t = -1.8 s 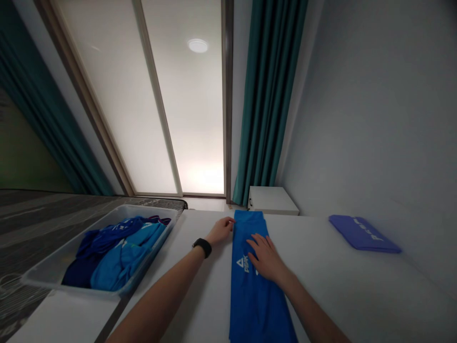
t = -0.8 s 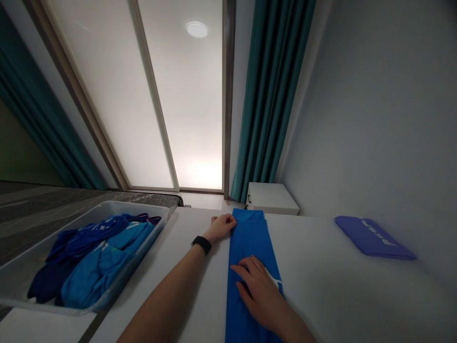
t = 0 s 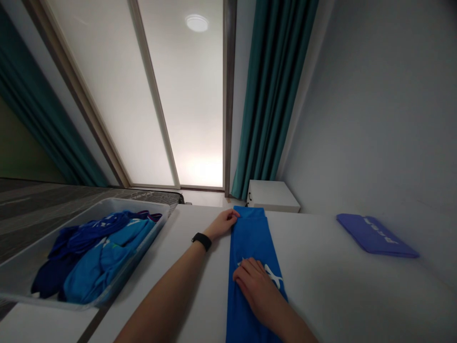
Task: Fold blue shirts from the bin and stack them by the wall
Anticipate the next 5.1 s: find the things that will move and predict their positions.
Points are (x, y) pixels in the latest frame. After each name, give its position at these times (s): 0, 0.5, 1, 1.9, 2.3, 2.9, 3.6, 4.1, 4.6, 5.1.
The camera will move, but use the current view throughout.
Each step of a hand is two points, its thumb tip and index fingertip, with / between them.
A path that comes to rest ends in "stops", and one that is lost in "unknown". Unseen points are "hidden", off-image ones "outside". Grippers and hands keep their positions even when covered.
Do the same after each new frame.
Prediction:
left hand: (238, 218)/(240, 218) (238, 220)/(240, 219) (234, 223)/(238, 218) (236, 220)/(240, 218) (237, 220)/(238, 218) (234, 219)/(238, 215) (242, 239)/(246, 226) (245, 256)/(245, 233) (245, 257)/(244, 234) (236, 232)/(234, 218)
right hand: (239, 278)/(235, 284) (241, 285)/(234, 282) outside/(234, 330) outside outside outside (260, 320)/(256, 286) outside/(237, 305) outside (256, 310)/(251, 276)

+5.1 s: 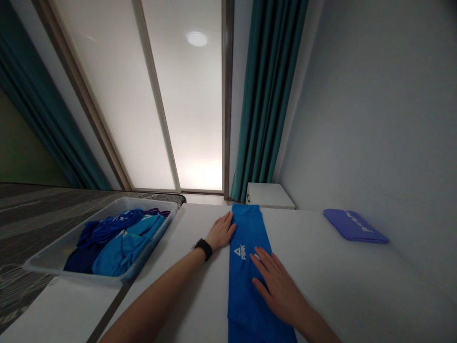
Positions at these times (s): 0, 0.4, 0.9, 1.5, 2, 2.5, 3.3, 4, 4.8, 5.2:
left hand: (235, 224)/(234, 213) (232, 208)/(232, 203) (233, 204)/(235, 203) (233, 210)/(235, 205) (238, 219)/(238, 208) (237, 218)/(238, 211) (227, 212)/(232, 211) (228, 217)/(234, 216) (229, 212)/(233, 214) (233, 213)/(234, 216)
right hand: (252, 281)/(249, 257) (254, 282)/(251, 257) (255, 284)/(250, 258) (255, 282)/(251, 259) (251, 223)/(250, 212) (248, 215)/(253, 207) (253, 220)/(256, 210) (258, 215)/(255, 213) (259, 214)/(257, 215) (250, 220)/(250, 211)

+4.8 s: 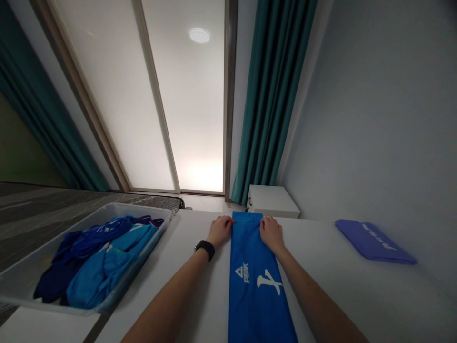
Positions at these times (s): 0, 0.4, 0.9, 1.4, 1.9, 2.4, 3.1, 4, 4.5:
left hand: (230, 221)/(234, 223) (234, 223)/(235, 226) (234, 223)/(236, 225) (230, 221)/(236, 217) (234, 223)/(236, 219) (239, 251)/(243, 235) (249, 326)/(254, 285) (246, 300)/(252, 269) outside/(264, 305)
right hand: (263, 224)/(261, 224) (253, 232)/(253, 221) (226, 265)/(228, 242) (231, 253)/(233, 234) (234, 266)/(237, 242) (251, 293)/(252, 263) (259, 319)/(259, 280) (257, 298)/(260, 267) (267, 342)/(263, 296)

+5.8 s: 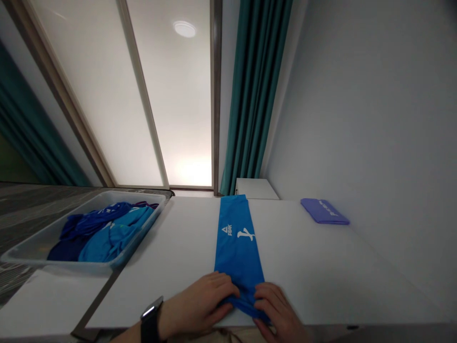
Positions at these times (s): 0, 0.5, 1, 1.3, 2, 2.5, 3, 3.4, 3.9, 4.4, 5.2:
bright blue shirt with white logo: (238, 249) (237, 235) (238, 234) (237, 238) (236, 252) (236, 249) (236, 240) stops
left hand: (229, 307)/(241, 303) (229, 231)/(231, 224) (223, 253)/(222, 231) (222, 265)/(227, 242) (216, 295)/(223, 269) (213, 233)/(219, 226) (212, 234)/(215, 227) (226, 257)/(233, 242) (226, 257)/(233, 243) (226, 257)/(234, 244) (220, 246)/(219, 235)
right hand: (258, 316)/(253, 313) (246, 235)/(243, 235) (242, 231)/(240, 232) (243, 237)/(241, 238) (245, 252)/(242, 255) (242, 246)/(239, 249) (238, 228)/(237, 230) (252, 226)/(251, 222) (251, 250)/(248, 239) (244, 234)/(244, 223) (243, 227)/(243, 217)

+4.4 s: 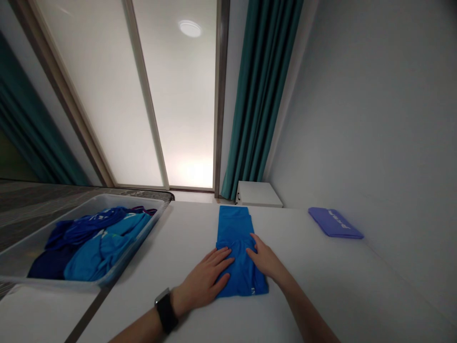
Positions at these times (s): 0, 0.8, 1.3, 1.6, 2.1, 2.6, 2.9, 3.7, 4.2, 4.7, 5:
left hand: (230, 277)/(238, 261) (223, 264)/(222, 249) (223, 274)/(225, 265) (221, 275)/(225, 277) (227, 268)/(232, 247) (232, 270)/(233, 247) (217, 263)/(221, 252) (219, 280)/(224, 279) (218, 286)/(222, 290) (218, 292)/(222, 300) (215, 297)/(220, 306)
right hand: (250, 248)/(249, 233) (249, 240)/(248, 228) (247, 233)/(245, 232) (246, 235)/(245, 231) (237, 252)/(235, 238) (234, 258)/(236, 241) (260, 253)/(254, 243) (265, 277)/(256, 266) (267, 283)/(256, 276) (267, 292)/(258, 288) (267, 298)/(258, 297)

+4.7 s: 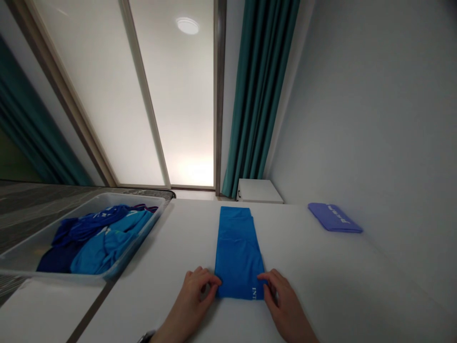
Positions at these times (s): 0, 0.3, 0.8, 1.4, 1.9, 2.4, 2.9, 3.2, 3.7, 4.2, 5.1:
left hand: (217, 284)/(221, 291) (215, 289)/(220, 297) (217, 288)/(220, 294) (213, 287)/(218, 291) (252, 284)/(248, 254) (241, 284)/(242, 253) (247, 284)/(243, 255) (221, 240)/(228, 236) (223, 241)/(226, 241) (222, 240)/(226, 242) (225, 243)/(227, 245)
right hand: (265, 284)/(256, 281) (265, 289)/(257, 288) (264, 274)/(257, 268) (266, 280)/(257, 275) (258, 272)/(246, 252) (253, 274)/(249, 253) (246, 259)/(244, 243) (244, 260)/(245, 242) (251, 245)/(252, 237) (224, 270)/(227, 246) (253, 245)/(253, 247)

